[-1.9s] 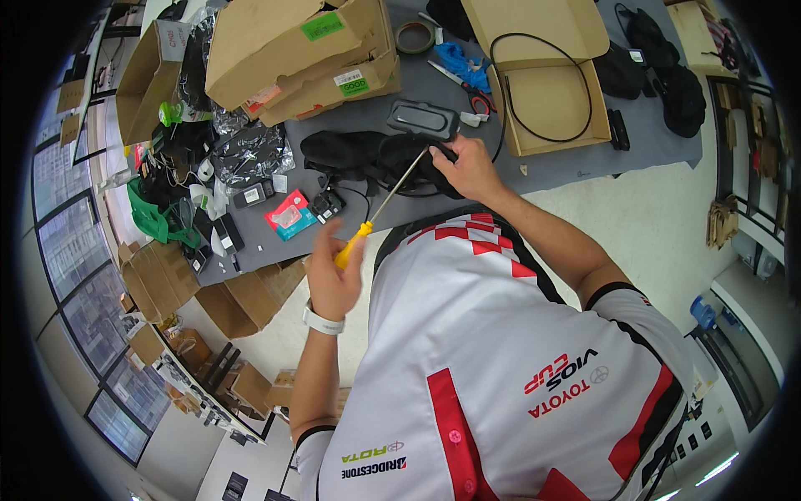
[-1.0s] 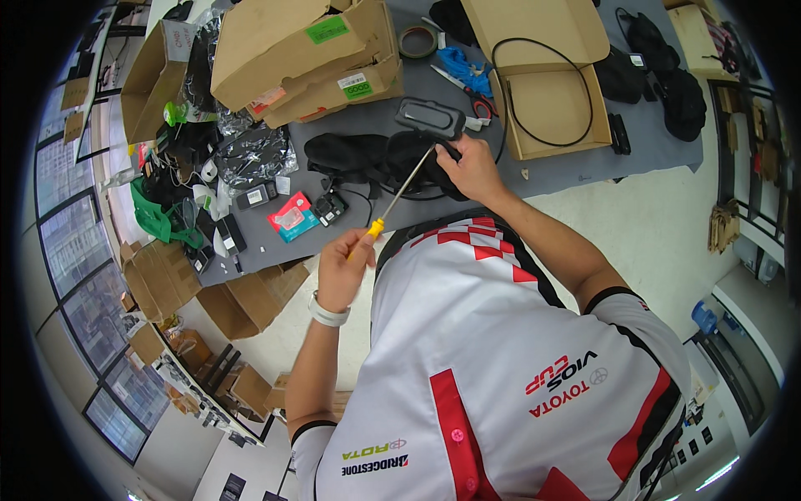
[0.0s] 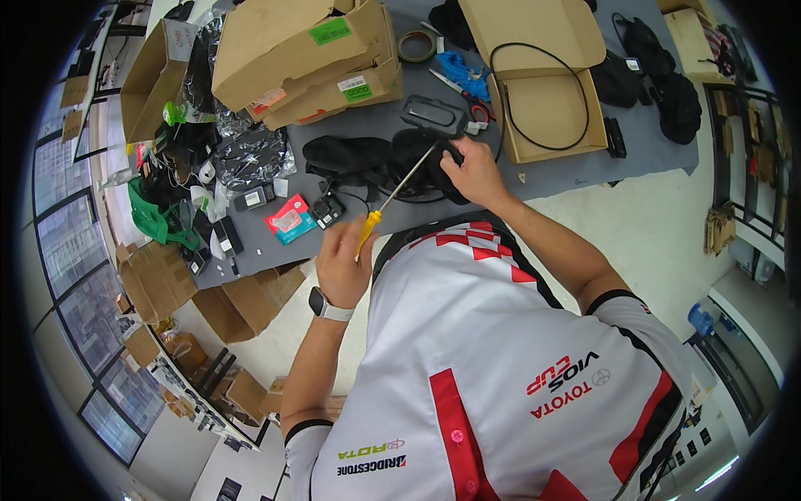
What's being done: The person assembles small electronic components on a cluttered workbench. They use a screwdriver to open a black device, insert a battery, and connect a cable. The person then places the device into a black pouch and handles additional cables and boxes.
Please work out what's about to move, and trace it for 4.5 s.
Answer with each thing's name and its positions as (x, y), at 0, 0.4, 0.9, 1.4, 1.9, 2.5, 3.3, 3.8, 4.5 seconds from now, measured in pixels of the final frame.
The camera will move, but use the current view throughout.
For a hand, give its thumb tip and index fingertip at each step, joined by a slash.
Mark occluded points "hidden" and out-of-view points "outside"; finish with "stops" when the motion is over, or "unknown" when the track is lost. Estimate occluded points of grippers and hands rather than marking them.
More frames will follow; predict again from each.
yellow-handled screwdriver: (389, 200) (391, 194) (406, 179) (400, 183) (464, 180) (353, 188) (335, 158) stops
black cap with mounted device: (427, 149) (427, 147) (432, 141) (436, 146) (442, 145) (483, 141) (545, 163) (466, 159) (468, 153)
black connector cable: (423, 202) (423, 202) (423, 202) (423, 202) (423, 202) (423, 202) (443, 198) (411, 198) (406, 194)
left hand: (374, 232)/(361, 218) (380, 229)/(374, 208) (376, 220)/(370, 203) (378, 226)/(372, 199) (392, 231)/(383, 208) (373, 204)/(379, 212) (416, 183)/(409, 167) (341, 217)/(319, 193) (355, 221)/(316, 201)
right hand: (445, 154)/(438, 135) (444, 150)/(439, 138) (451, 145)/(447, 134) (452, 147)/(448, 137) (455, 149)/(452, 139) (498, 121)/(494, 116) (556, 150)/(559, 123) (451, 136)/(454, 112) (387, 182)/(386, 171)

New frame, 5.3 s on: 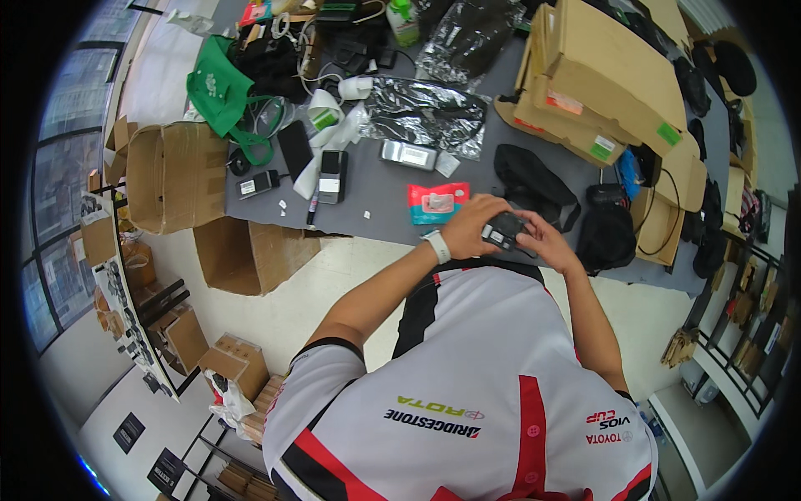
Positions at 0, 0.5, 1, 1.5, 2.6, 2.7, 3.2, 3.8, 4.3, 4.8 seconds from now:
small black box device with short cable: (503, 230) (518, 225) (527, 229) (509, 210) (480, 204) (481, 201) (488, 212) (485, 216) (524, 239) (590, 326)
yellow-handled brush: hidden hidden hidden hidden hidden hidden (233, 34) (241, 48) (266, 42) (344, 32)
left hand: (495, 248)/(509, 209) (480, 235)/(481, 189) (443, 173)/(444, 155) (504, 203)/(507, 192) (348, 161)/(341, 146) (316, 146)/(310, 135) (207, 41)/(198, 44) (228, 55)/(229, 57) (210, 38)/(208, 34) (314, 7)/(326, 12)
right hand: (515, 241)/(516, 215) (516, 242)/(522, 218) (520, 248)/(529, 227) (512, 232)/(518, 208) (487, 200)/(475, 191) (489, 194)/(477, 186) (501, 219)/(500, 205) (482, 234)/(498, 211) (552, 256)/(549, 221) (591, 344)/(595, 290)

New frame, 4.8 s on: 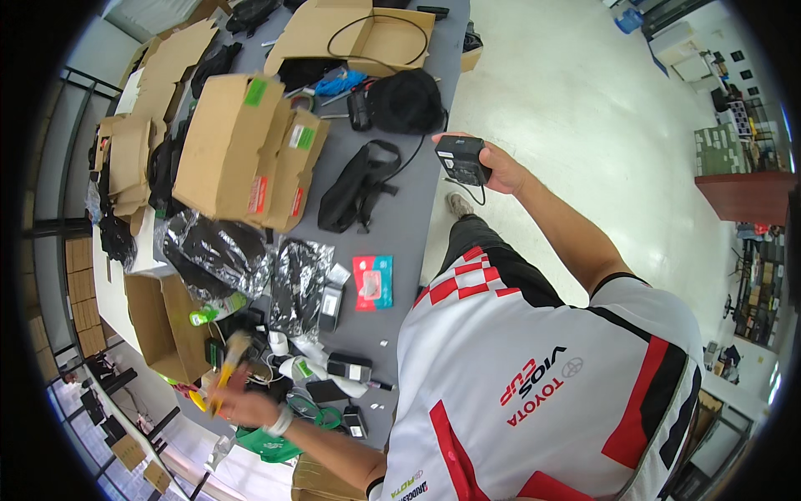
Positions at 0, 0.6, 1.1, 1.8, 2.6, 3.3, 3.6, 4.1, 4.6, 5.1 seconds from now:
small black box device with short cable: (462, 160) (544, 100) (572, 115) (573, 115) (572, 107) (575, 109) (571, 112) (569, 117) (568, 124) (567, 130)
yellow-handled brush: (227, 373) (532, 89) (538, 82) (564, 87) (561, 98) (555, 95) (536, 90) (542, 90) (560, 110) (547, 107)
left hand: (211, 390)/(215, 377) (540, 93)/(536, 82) (552, 88)/(551, 84) (580, 87)/(577, 85) (575, 98)/(572, 94) (570, 96)/(567, 90) (558, 97)/(556, 94) (563, 94)/(560, 92) (567, 109)/(568, 102) (557, 109)/(557, 104)
right hand: (487, 151)/(437, 139) (555, 87)/(528, 89) (583, 102)/(560, 103) (587, 101)/(561, 96) (588, 92)/(566, 97) (593, 103)/(567, 92) (586, 104)/(561, 94) (586, 105)/(558, 100) (580, 108)/(564, 114) (577, 112)/(559, 120)

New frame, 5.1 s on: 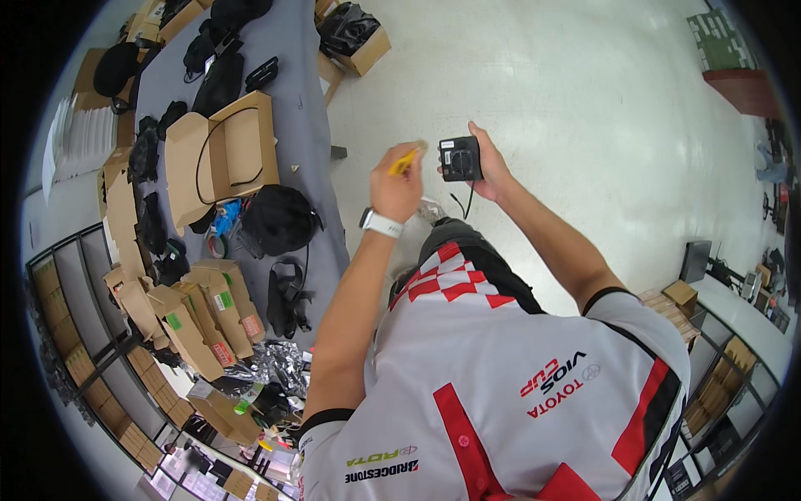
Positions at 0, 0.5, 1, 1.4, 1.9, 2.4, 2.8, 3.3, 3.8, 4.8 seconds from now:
small black box device with short cable: (459, 159) (442, 156) (445, 158) (433, 155) (396, 174) (379, 180) (380, 187) (378, 189) (373, 189) (374, 201)
yellow-handled brush: (407, 159) (390, 177) (390, 185) (348, 157) (363, 170) (344, 173) (344, 180) (343, 186) (341, 189) (335, 191)
white label sticker: hidden (453, 157) (453, 157) (430, 151) (396, 172) (380, 169) (382, 175) (378, 178) (376, 178) (374, 188)
left hand: (420, 156)/(419, 148) (407, 164)/(408, 157) (412, 166)/(411, 161) (365, 152)/(371, 154) (359, 165)/(396, 160) (349, 169)/(377, 168) (356, 173)/(384, 180) (354, 178)/(380, 184) (358, 178)/(375, 187) (336, 187)/(371, 189)
right hand: (469, 122)/(446, 146) (450, 122)/(433, 148) (449, 125)/(442, 147) (441, 134)/(435, 143) (406, 160)/(395, 143) (395, 190)/(386, 182) (400, 195)/(390, 189) (396, 196)/(386, 185) (394, 199)/(391, 190) (391, 209)/(386, 200)

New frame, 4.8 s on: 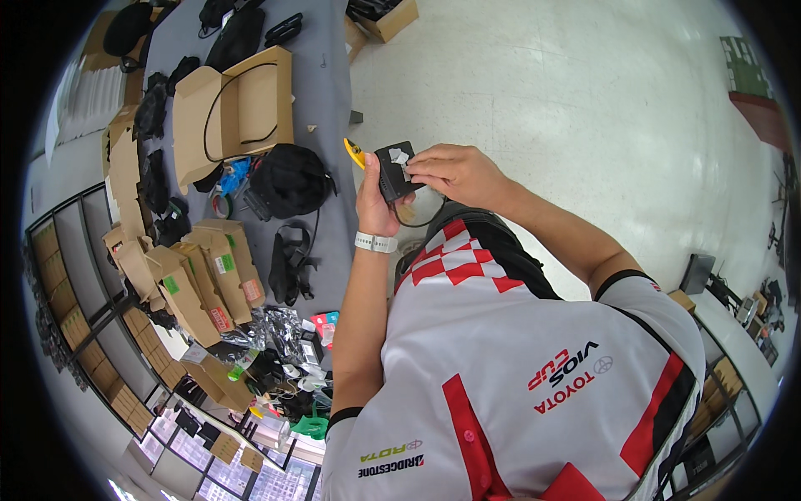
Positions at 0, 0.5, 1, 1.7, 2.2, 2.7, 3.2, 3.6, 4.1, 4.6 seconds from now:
small black box device with short cable: (398, 172) (400, 172) (401, 174) (405, 178) (376, 194) (343, 232) (335, 289) (326, 302) (283, 299) (265, 286)
yellow-handled brush: (358, 157) (361, 156) (365, 157) (365, 158) (335, 175) (307, 228) (306, 298) (301, 312) (261, 301) (243, 290)
white label sticker: (400, 158) (402, 157) (402, 158) (401, 160) (405, 105) (350, 135) (278, 176) (237, 162) hidden hidden
left hand: (359, 153)/(396, 158) (365, 151)/(398, 159) (370, 151)/(400, 161) (367, 155)/(403, 162) (330, 180)/(385, 171) (303, 234)/(345, 212) (307, 304)/(329, 273) (304, 318)/(317, 286) (259, 306)/(277, 280) (244, 292)/(260, 275)
right hand: (417, 182)/(412, 172) (420, 180)/(411, 171) (419, 179)/(416, 176) (409, 164)/(406, 156) (407, 99)/(400, 101) (351, 135)/(356, 132) (276, 177)/(275, 169) (236, 157)/(235, 156) (237, 157)/(231, 156) (246, 284)/(234, 285)

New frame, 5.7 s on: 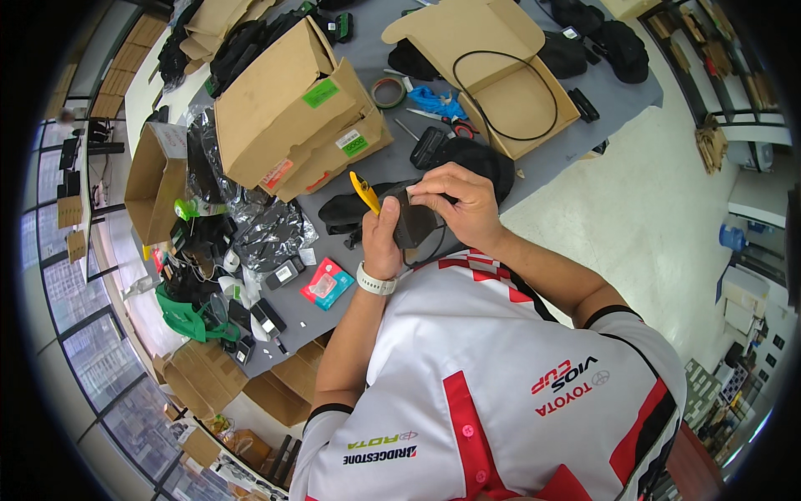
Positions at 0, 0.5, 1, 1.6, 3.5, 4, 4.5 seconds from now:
yellow-handled brush: (368, 197) (366, 199) (363, 197) (362, 198) (356, 196) (353, 194) (348, 191)
left hand: (387, 197)/(414, 202) (387, 199)/(409, 216) (381, 198)/(410, 207) (381, 204)/(401, 214) (367, 198)/(405, 197) (361, 198)/(399, 191) (359, 193)/(401, 189)
right hand: (416, 200)/(413, 190) (416, 199)/(413, 193) (410, 203)/(408, 193) (409, 216)/(412, 203) (417, 198)/(413, 189) (413, 199)/(410, 192) (412, 205)/(409, 195)

